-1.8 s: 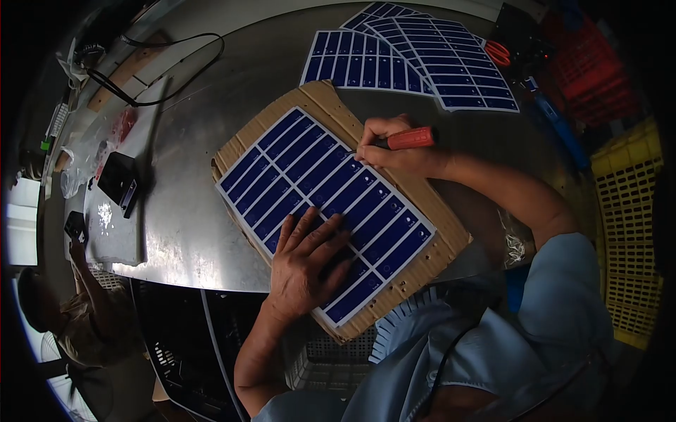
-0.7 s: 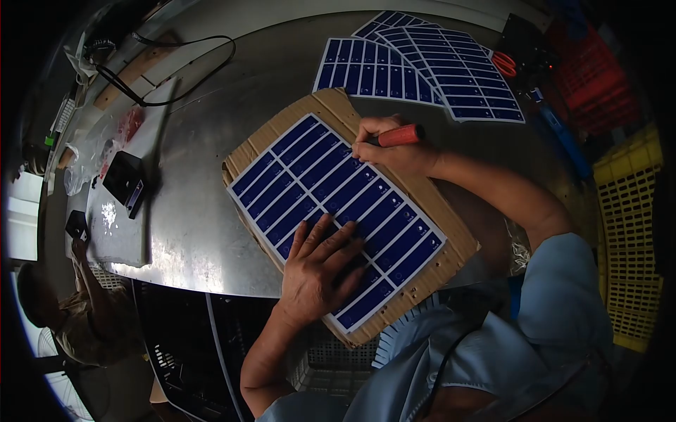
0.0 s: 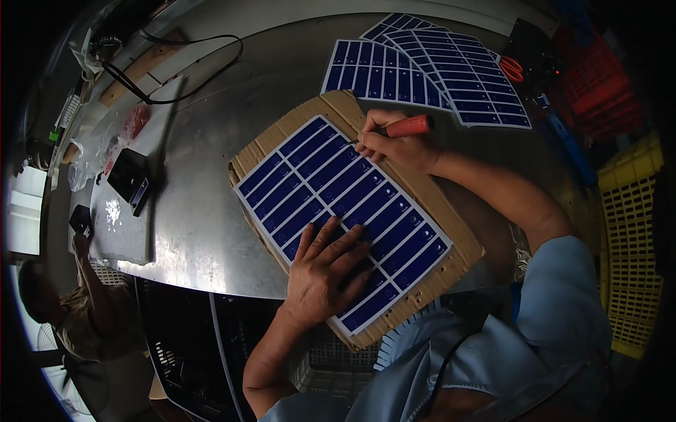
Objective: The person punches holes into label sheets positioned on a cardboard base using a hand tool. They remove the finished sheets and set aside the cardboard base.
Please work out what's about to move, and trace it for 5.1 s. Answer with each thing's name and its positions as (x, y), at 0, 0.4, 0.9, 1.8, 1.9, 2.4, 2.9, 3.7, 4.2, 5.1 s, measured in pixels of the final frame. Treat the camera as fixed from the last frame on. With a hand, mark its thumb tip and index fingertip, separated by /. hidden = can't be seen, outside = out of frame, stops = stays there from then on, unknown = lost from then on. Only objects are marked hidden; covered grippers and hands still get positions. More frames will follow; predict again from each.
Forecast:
red-handled awl: (398, 129) (371, 127) (383, 120) (365, 109) (363, 105) (338, 111) (414, 155) (460, 256) (457, 240) (422, 222)
right hand: (358, 142)/(364, 147) (345, 142)/(351, 144) (345, 128)/(351, 133) (329, 122)/(338, 128) (329, 111)/(335, 118) (316, 121)/(324, 120) (366, 179)/(370, 170) (430, 271)/(436, 261) (421, 261)/(425, 253) (398, 255)/(408, 250)

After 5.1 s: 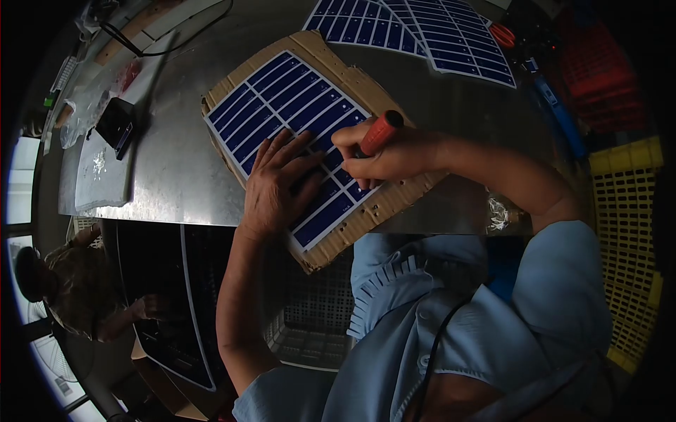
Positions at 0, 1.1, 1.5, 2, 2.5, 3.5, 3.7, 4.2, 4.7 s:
red-handled awl: (374, 139) (404, 140) (393, 151) (369, 151) (372, 135) (355, 120) (335, 127) (347, 107) (322, 115)
right hand: (347, 172)/(357, 168) (374, 168)/(378, 160) (374, 168)/(377, 158) (353, 171)/(359, 161) (339, 147)/(349, 142) (323, 132)/(334, 128) (318, 136)/(324, 130) (314, 117)/(327, 114) (301, 123)/(311, 118)

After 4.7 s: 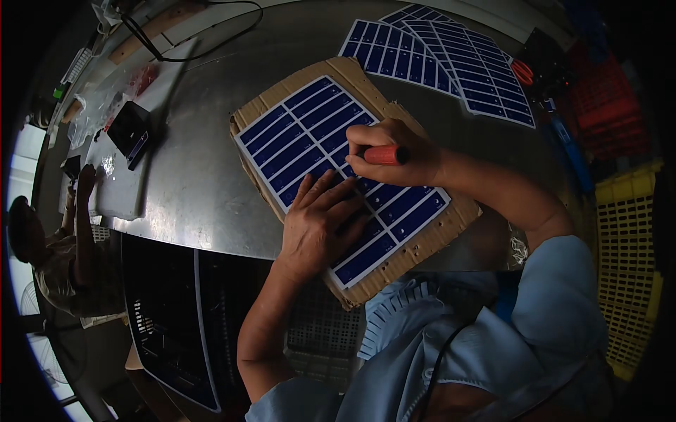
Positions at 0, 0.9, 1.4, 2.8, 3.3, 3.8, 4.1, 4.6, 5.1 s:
red-handled awl: (374, 155) (358, 135) (363, 121) (332, 108) (338, 95) (317, 90) (335, 83) (320, 83) (320, 83)
right hand: (352, 161)/(361, 156) (337, 145)/(344, 142) (335, 130)/(345, 127) (311, 119)/(322, 116) (311, 104)/(320, 104) (300, 105)/(309, 103) (303, 95)/(313, 98) (297, 92)/(307, 94) (295, 94)/(306, 94)

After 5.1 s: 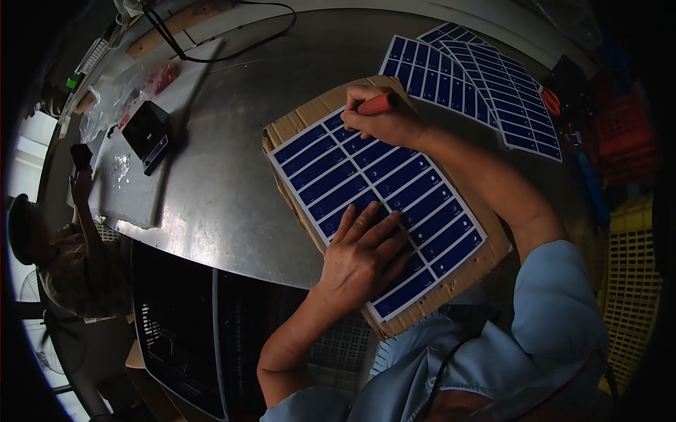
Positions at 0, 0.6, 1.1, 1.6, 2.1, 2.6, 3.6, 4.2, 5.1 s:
red-handled awl: (369, 108) (390, 121) (474, 267) (481, 275) (471, 286) (469, 264) (453, 259) (450, 238) (437, 225)
right hand: (341, 116)/(353, 117) (360, 130)/(368, 126) (445, 283)/(451, 272) (455, 287)/(460, 278) (449, 293)/(461, 287) (443, 277)/(450, 269) (428, 266)/(437, 259) (421, 245)/(430, 237) (407, 228)/(419, 223)

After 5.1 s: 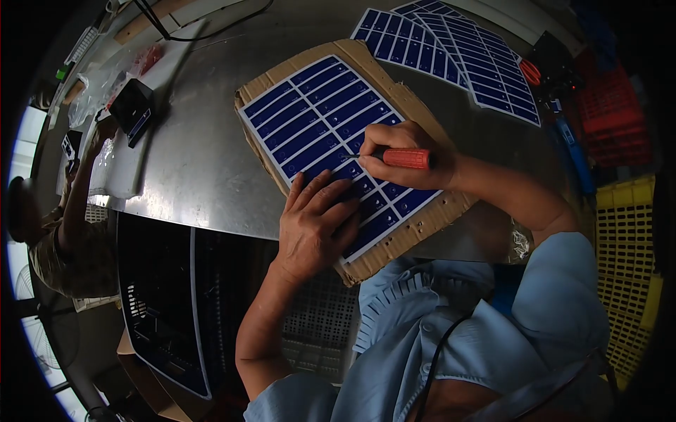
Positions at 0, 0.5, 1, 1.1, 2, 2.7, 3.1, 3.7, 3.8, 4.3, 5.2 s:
red-handled awl: (394, 157) (386, 157) (378, 139) (368, 137) (351, 124) (353, 110) (331, 109) (339, 91) (335, 88) (340, 79) (324, 78)
right hand: (363, 160)/(376, 156) (358, 159)/(369, 156) (348, 142)/(358, 137) (342, 143)/(352, 137) (328, 130)/(337, 126) (324, 115)/(335, 112) (311, 114)/(322, 111) (311, 98)/(324, 99) (309, 99)/(321, 97) (310, 88)/(319, 92) (298, 86)/(308, 87)

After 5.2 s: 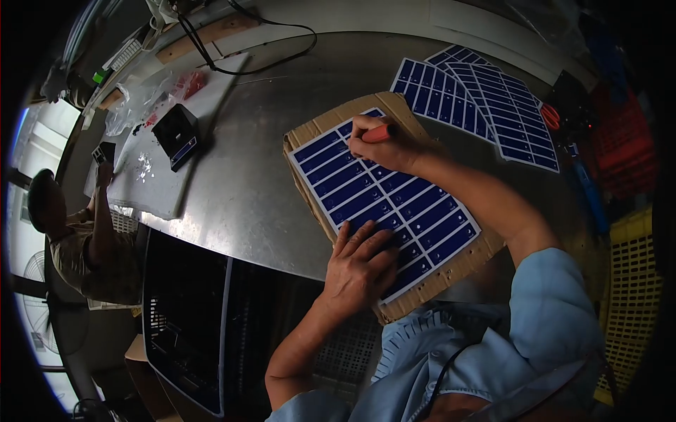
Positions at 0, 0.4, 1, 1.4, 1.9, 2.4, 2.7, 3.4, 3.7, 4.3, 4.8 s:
red-handled awl: (371, 135) (364, 129) (355, 127) (463, 237) (444, 286) (451, 273) (432, 276) (436, 259) (422, 274) (423, 247) (425, 229)
right hand: (347, 141)/(357, 142) (342, 133)/(351, 136) (337, 133)/(345, 131) (427, 249)/(433, 241) (418, 298)/(421, 285) (426, 282)/(428, 274) (417, 287)/(422, 280) (410, 270)/(415, 262) (402, 271)/(408, 266) (398, 253)/(405, 246) (394, 242)/(400, 235)

